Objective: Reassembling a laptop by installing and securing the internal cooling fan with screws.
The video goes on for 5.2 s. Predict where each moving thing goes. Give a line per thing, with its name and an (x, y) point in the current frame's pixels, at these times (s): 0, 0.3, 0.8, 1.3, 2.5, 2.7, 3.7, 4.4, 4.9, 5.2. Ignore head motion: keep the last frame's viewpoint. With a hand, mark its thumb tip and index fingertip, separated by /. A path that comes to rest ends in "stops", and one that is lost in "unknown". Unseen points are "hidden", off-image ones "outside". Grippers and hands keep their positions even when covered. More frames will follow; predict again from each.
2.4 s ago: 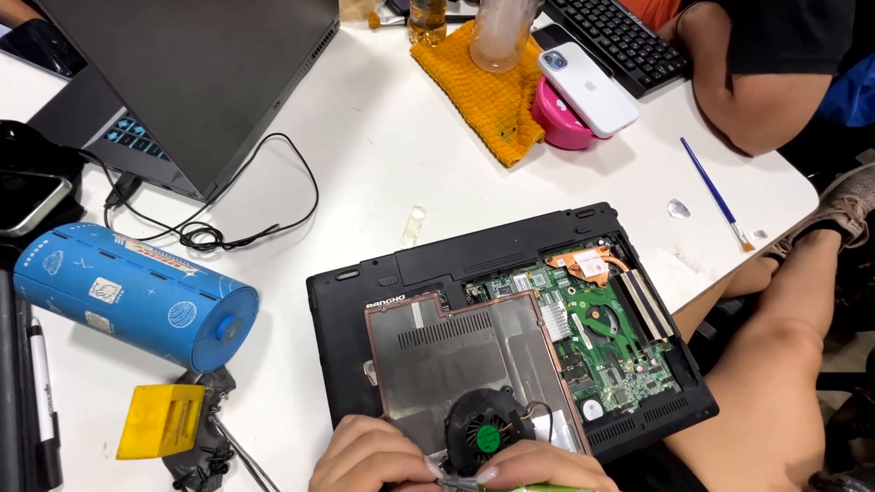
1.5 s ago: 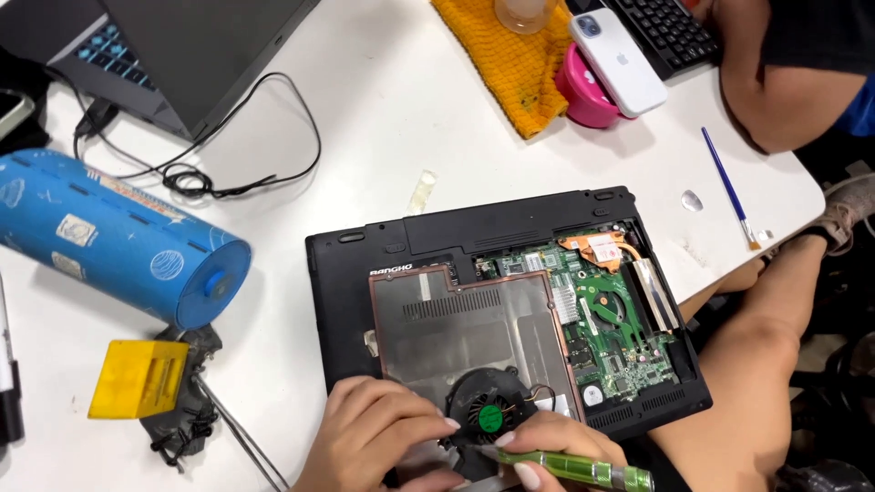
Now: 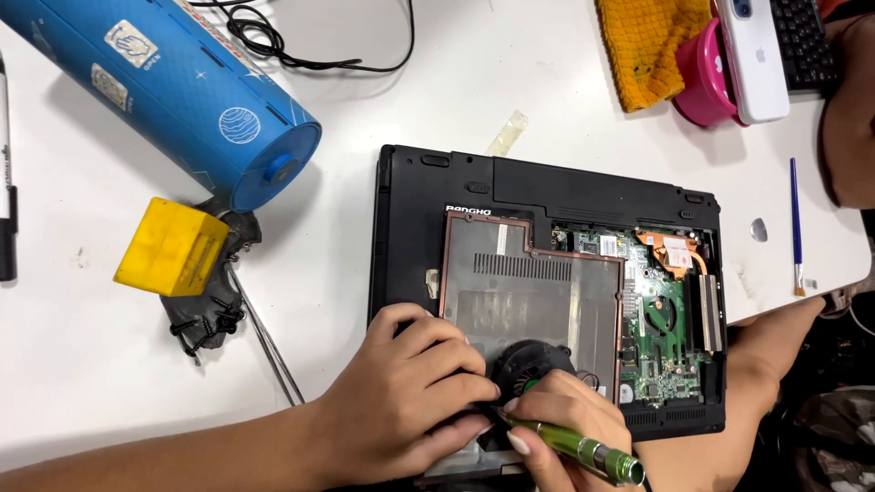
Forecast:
green precision screwdriver: (574, 446) (562, 445) (582, 476) (563, 447) (591, 484) (611, 484) (604, 483) outside (612, 491) outside
left hand: (489, 414)/(490, 393) (496, 416)/(489, 404) (494, 398)/(485, 401) (509, 411)/(505, 408) (518, 425)/(521, 408) (507, 422)/(513, 409) (518, 418)/(518, 407) (493, 402)/(514, 411) (515, 417)/(517, 412) (512, 420)/(521, 408)
right hand: (515, 422)/(503, 409) (489, 434)/(508, 406) (534, 477)/(520, 436) (516, 469)/(558, 436) (543, 477)/(553, 446) outside/(557, 470) outside/(565, 438) outside/(567, 460) outside/(575, 462) outside/(576, 466)

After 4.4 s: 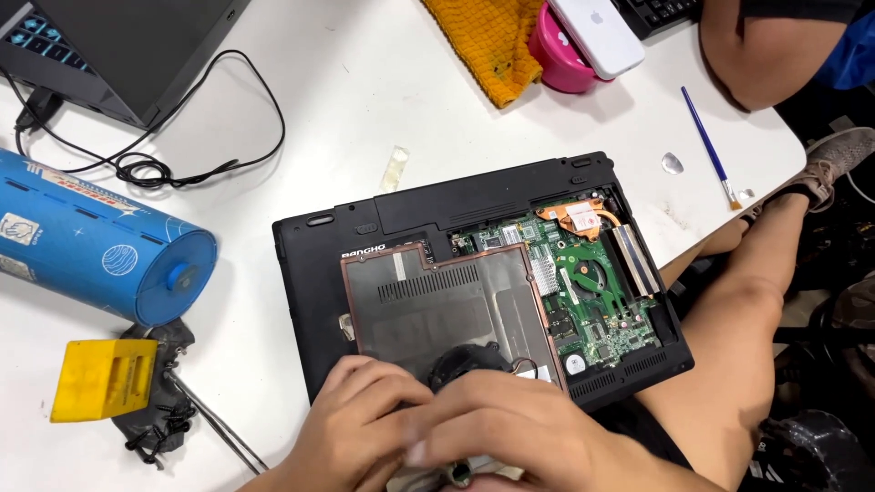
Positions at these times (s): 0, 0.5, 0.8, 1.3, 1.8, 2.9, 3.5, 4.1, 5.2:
green precision screwdriver: (459, 471) (475, 467) (476, 470) (466, 479) hidden hidden (484, 471) (457, 465) (476, 464)
left hand: (408, 417)/(439, 418) (422, 425)/(441, 418) (423, 428)/(445, 413) (418, 432)/(443, 418) (424, 416)/(432, 421) (432, 435)/(448, 415) (416, 425)/(446, 411) (410, 424)/(439, 418) (425, 433)/(444, 414)
right hand: (476, 485)/(422, 452) (452, 477)/(442, 451) (460, 479)/(424, 456) outside/(416, 463) (484, 491)/(413, 473) outside/(413, 489) (483, 478)/(407, 438) (453, 485)/(412, 443) (447, 484)/(427, 448)

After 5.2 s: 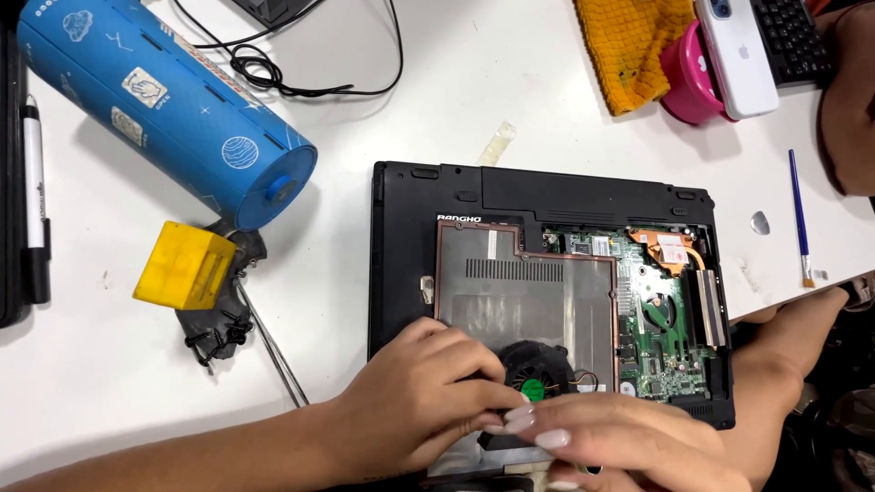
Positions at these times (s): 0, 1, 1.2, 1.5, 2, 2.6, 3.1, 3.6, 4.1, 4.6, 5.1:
green precision screwdriver: (585, 467) (512, 420) (549, 438) (549, 441) (550, 444) (550, 448) (556, 444) (562, 439) (556, 436) (560, 434) (566, 435)
left hand: (501, 418)/(519, 404) (499, 409)/(516, 404) (507, 435)/(515, 404) (494, 409)/(509, 405) (499, 411)/(522, 397) (499, 416)/(519, 405) (498, 414)/(511, 407) (500, 453)/(515, 378) (490, 465)/(506, 383) (461, 425)/(471, 396) (467, 408)/(463, 402)
right hand: (544, 478)/(532, 437) (563, 490)/(537, 439) (548, 473)/(555, 406) outside/(532, 431) outside/(534, 431) (579, 491)/(547, 432) outside/(524, 478) (542, 470)/(536, 425) (577, 475)/(588, 414) (602, 433)/(622, 381) (556, 444)/(580, 416)

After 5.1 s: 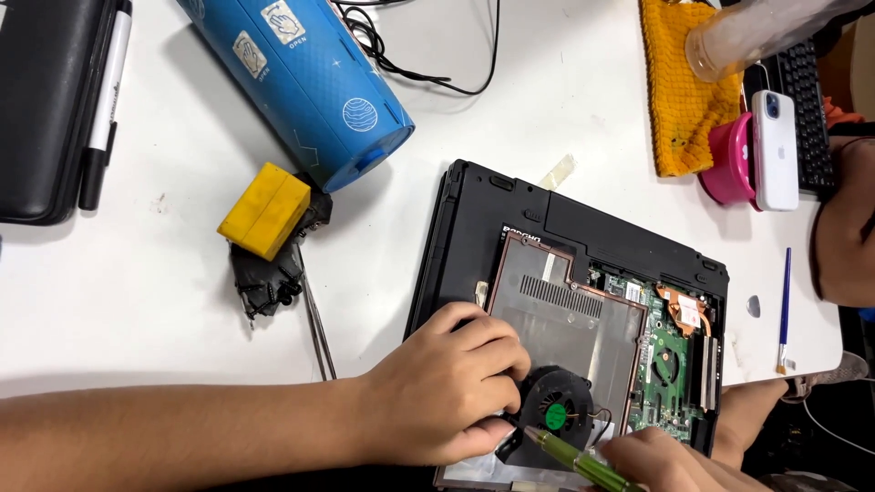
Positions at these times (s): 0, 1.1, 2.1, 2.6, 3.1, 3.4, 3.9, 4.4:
green precision screwdriver: (581, 462) (567, 463) (562, 439) (553, 439) (551, 440) (552, 440) (536, 429) (540, 428)
right hand: (572, 468)/(595, 446) (560, 475)/(587, 447) (561, 443)/(593, 455) (564, 458)/(575, 433) (547, 435)/(599, 485) (529, 449)/(587, 449) (554, 438)/(575, 433) (532, 439)/(586, 463)

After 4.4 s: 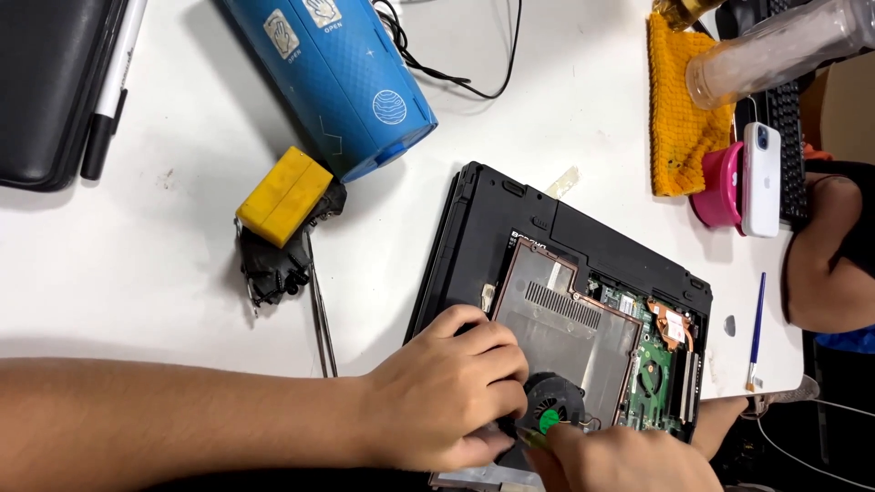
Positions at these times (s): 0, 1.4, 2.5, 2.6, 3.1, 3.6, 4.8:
black cooling fan with green sticker: (548, 420) (555, 424) (567, 421) (567, 421) (571, 430) (577, 432) (575, 460)
green precision screwdriver: (537, 440) (537, 447) (609, 483) (601, 475) (578, 453) (590, 460) (595, 394)
metal-lined laptop cover panel: (554, 362) (554, 362) (555, 365) (552, 365) (560, 378) (556, 378) (571, 382)
left hand: (511, 435)/(509, 410) (533, 434)/(525, 421) (525, 433)/(514, 413) (527, 429)/(516, 415) (546, 435)/(533, 418) (537, 425)/(542, 413) (534, 407)/(543, 392)
right hand: (529, 450)/(581, 476) (545, 467)/(590, 491) outside (596, 491)/outside (547, 491)/(600, 470) (563, 490)/(600, 470) (626, 423)/(526, 438)

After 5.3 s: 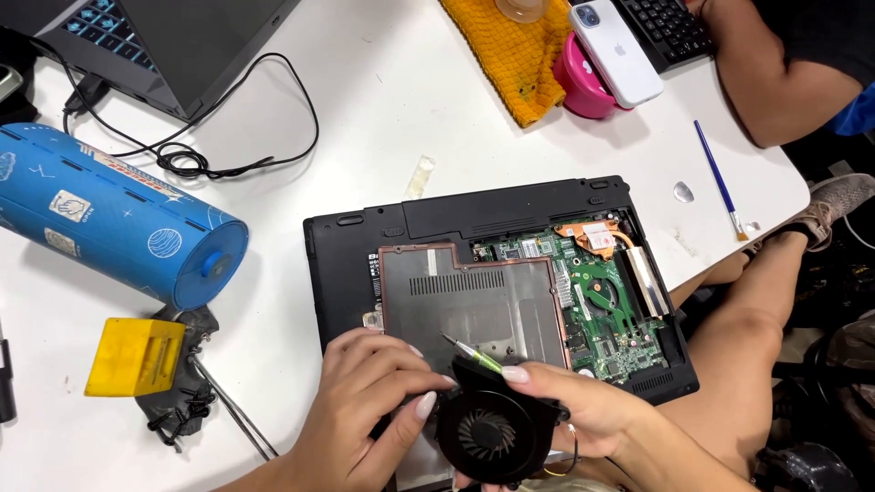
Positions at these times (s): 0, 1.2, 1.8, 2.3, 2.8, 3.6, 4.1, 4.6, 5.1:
black cooling fan with green sticker: (492, 430) (486, 434) (484, 436) (535, 381) (498, 381) (596, 351) (616, 349) (540, 373) (494, 390)
green precision screwdriver: (481, 359) (471, 361) (470, 365) (575, 354) (525, 412) (681, 372) (699, 370) (580, 406) (516, 427)
left hand: (424, 396)/(449, 387) (422, 395)/(446, 396) (418, 404)/(443, 384) (428, 409)/(442, 392) (445, 423)/(431, 409) (435, 417)/(427, 410) stops
right hand: (504, 371)/(462, 433) (494, 378)/(455, 419) (492, 380)/(457, 424) (535, 441)/(511, 350) (490, 435)/(548, 403) (587, 412)/(662, 385) (607, 406)/(691, 386) (531, 433)/(591, 406) (487, 447)/(544, 410)

